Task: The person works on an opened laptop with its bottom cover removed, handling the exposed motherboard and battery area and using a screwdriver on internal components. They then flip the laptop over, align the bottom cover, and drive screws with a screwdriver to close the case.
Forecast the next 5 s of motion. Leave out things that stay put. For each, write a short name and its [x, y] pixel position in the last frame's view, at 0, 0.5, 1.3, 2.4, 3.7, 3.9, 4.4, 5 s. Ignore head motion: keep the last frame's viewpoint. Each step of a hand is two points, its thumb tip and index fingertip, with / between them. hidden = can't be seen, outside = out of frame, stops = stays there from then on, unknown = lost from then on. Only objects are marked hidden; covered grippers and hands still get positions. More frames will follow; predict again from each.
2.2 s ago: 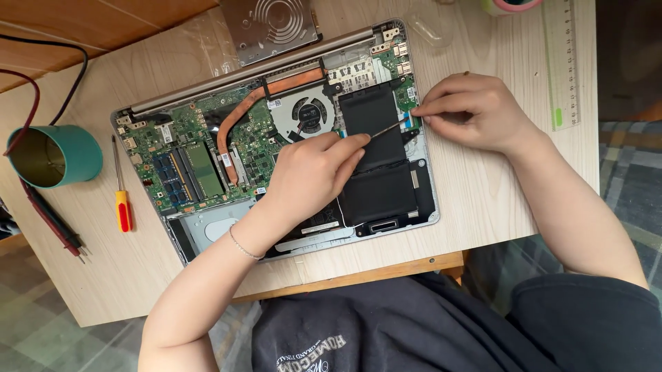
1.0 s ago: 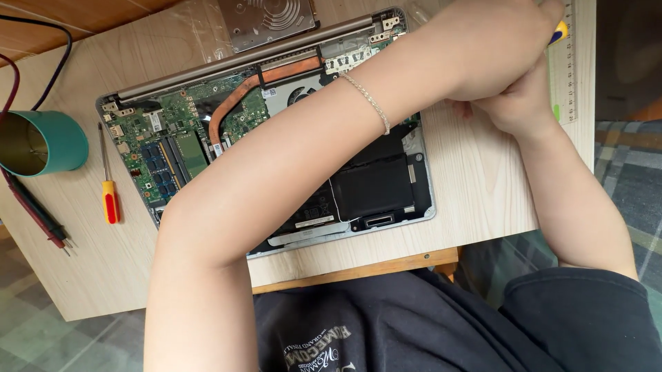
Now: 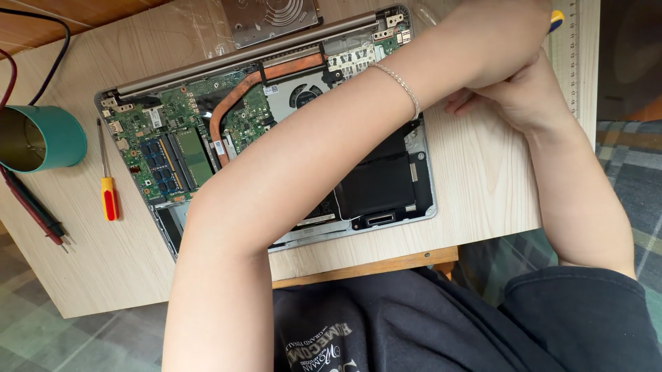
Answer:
yellow and blue screwdriver: [553, 23] [527, 55] [508, 64] [507, 68] [239, 296] [216, 295] [164, 292] [106, 289]
left hand: [524, 43]/[517, 38] [494, 77]/[492, 65] [386, 195]/[387, 154] [383, 193]/[384, 154] [268, 267]/[272, 230] [154, 260]/[146, 238] [154, 231]/[128, 218] outside
right hand: [464, 77]/[461, 62] [554, 33]/[504, 40] [505, 55]/[503, 66] [503, 56]/[494, 63] [295, 276]/[271, 259] [294, 268]/[281, 227] [384, 204]/[401, 175] unknown

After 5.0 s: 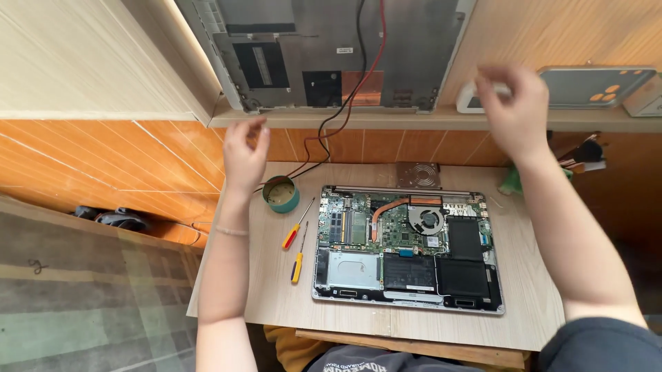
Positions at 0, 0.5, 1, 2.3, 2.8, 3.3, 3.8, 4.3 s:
silver laptop bottom cover: [331, 50] [324, 46] [328, 39] [257, 63] [135, 88] [234, 162] [398, 285] [435, 262]
left hand: [267, 130]/[263, 121] [219, 65]/[205, 48] [219, 44]/[216, 45] [121, 44]/[123, 42] outside/[5, 115] unknown
right hand: [481, 83]/[482, 74] [456, 44]/[460, 42] [453, 57]/[456, 57] [415, 72]/[412, 61] [411, 84]/[408, 71] [398, 193]/[381, 211] [490, 268]/[473, 273] [523, 294]/[504, 278]

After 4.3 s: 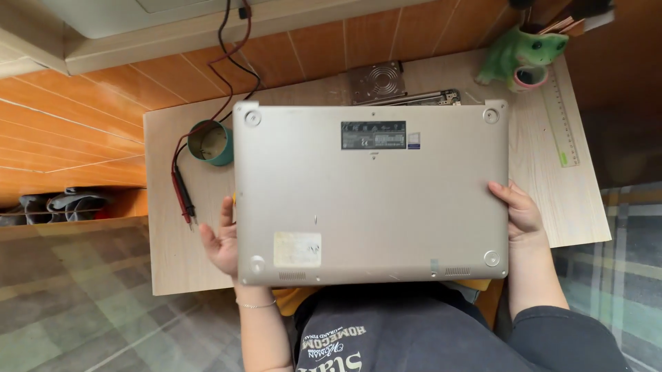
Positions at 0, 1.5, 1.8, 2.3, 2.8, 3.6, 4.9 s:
yellow and blue screwdriver: [240, 212] [240, 212] [240, 212] [240, 212] [246, 186] [243, 204] [243, 204]
silver laptop: [424, 99] [424, 99] [424, 99] [424, 99] [370, 166] [384, 190] [379, 183]
silver laptop bottom cover: [372, 193] [369, 162] [368, 161] [367, 160] [371, 165] [384, 188] [379, 181]
left hand: [209, 226]/[228, 196] [284, 172]/[257, 150] [287, 171]/[257, 148] [281, 189]/[257, 166] [265, 198]/[258, 185] [270, 201]/[269, 186] [278, 104]/[276, 126]
right hand: [494, 183]/[476, 169] [447, 148]/[465, 109] [440, 148]/[463, 107] [444, 145]/[473, 109] [448, 132]/[473, 111] [476, 158]/[486, 143] [449, 88]/[459, 105]

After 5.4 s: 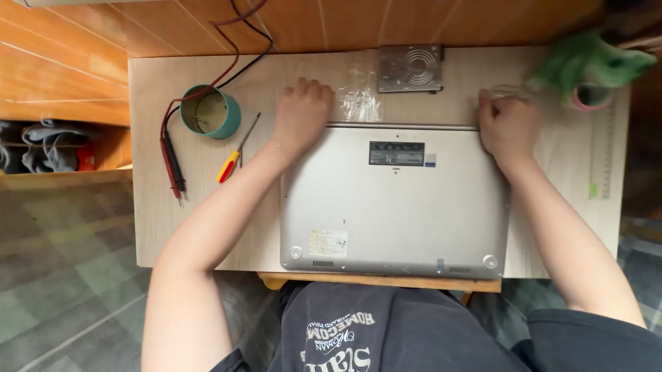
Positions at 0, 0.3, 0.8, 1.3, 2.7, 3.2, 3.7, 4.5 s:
silver laptop: [395, 198] [394, 197] [389, 198] [394, 194] [392, 189] [399, 188] [399, 181] [394, 180]
silver laptop bottom cover: [395, 196] [395, 195] [391, 195] [394, 193] [391, 188] [397, 188] [397, 182] [391, 181]
left hand: [328, 98]/[323, 99] [412, 109]/[399, 114] [410, 109]/[399, 110] [327, 101]/[326, 99] [291, 72]/[287, 93] [278, 85]/[290, 114] [295, 138]/[295, 155] [294, 219]/[299, 211]
right hand: [484, 93]/[492, 119] [495, 86]/[498, 113] [475, 95]/[492, 117] [373, 108]/[377, 109] [303, 89]/[320, 107] [304, 81]/[323, 104] [308, 74]/[328, 99] [307, 70]/[329, 97]

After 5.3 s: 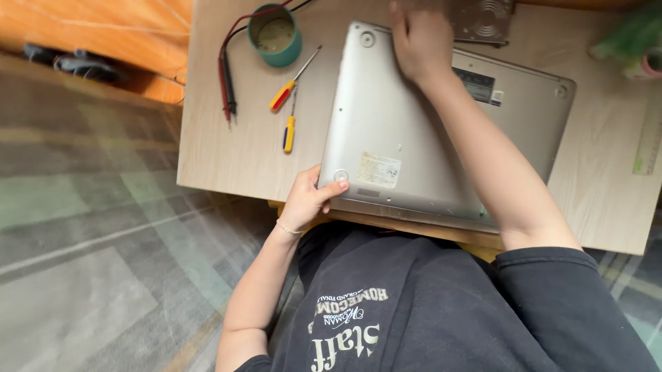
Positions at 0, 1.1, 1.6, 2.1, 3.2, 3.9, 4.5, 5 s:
silver laptop: [445, 128] [479, 134] [470, 125] [490, 120] [491, 121] [485, 114] [510, 105] [530, 143]
silver laptop bottom cover: [445, 126] [481, 130] [472, 122] [492, 117] [493, 115] [487, 109] [514, 96] [537, 132]
left hand: [347, 180]/[346, 175] [346, 159]/[355, 162] [372, 143]/[355, 122] [548, 195]/[524, 142] [502, 168]/[508, 134] [542, 178]/[567, 152] [536, 162]/[567, 146] [572, 169]/outside
right hand: [397, 15]/[405, 29] outside/[615, 204] outside/[623, 202] outside/[628, 204] outside/[636, 208] outside/[630, 203] outside/[640, 190] outside

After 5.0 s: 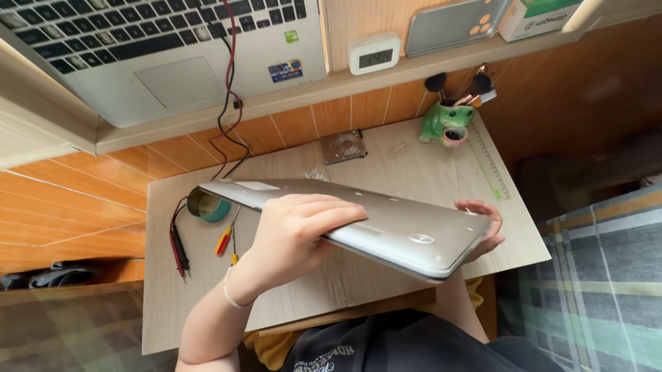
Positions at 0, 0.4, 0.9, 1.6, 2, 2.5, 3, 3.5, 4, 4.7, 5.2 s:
silver laptop: [357, 222] [374, 236] [363, 241] [358, 236] [356, 225] [361, 228] [359, 229] [358, 224] [367, 229] [377, 235] [376, 232]
silver laptop bottom cover: [357, 215] [374, 231] [363, 236] [358, 231] [357, 222] [362, 225] [359, 225] [359, 221] [367, 226] [376, 231] [375, 228]
left hand: [340, 237]/[361, 213] [308, 243]/[310, 223] [276, 264]/[261, 231] [397, 305]/[368, 267] [413, 280]/[419, 256] [422, 273]/[431, 253] [426, 274]/[435, 248] [427, 281]/[437, 248] [390, 279]/[397, 255] [357, 296]/[341, 277] [381, 302]/[395, 261]
right hand: [503, 242]/[479, 209] [521, 274]/[501, 221] [472, 317]/[475, 260] [453, 335]/[456, 272] [448, 321]/[466, 268] [528, 342]/[491, 277] [550, 323]/[489, 281] [549, 311]/[487, 280] [570, 292]/[511, 275] [464, 282]/[532, 264] [589, 278]/[539, 262]

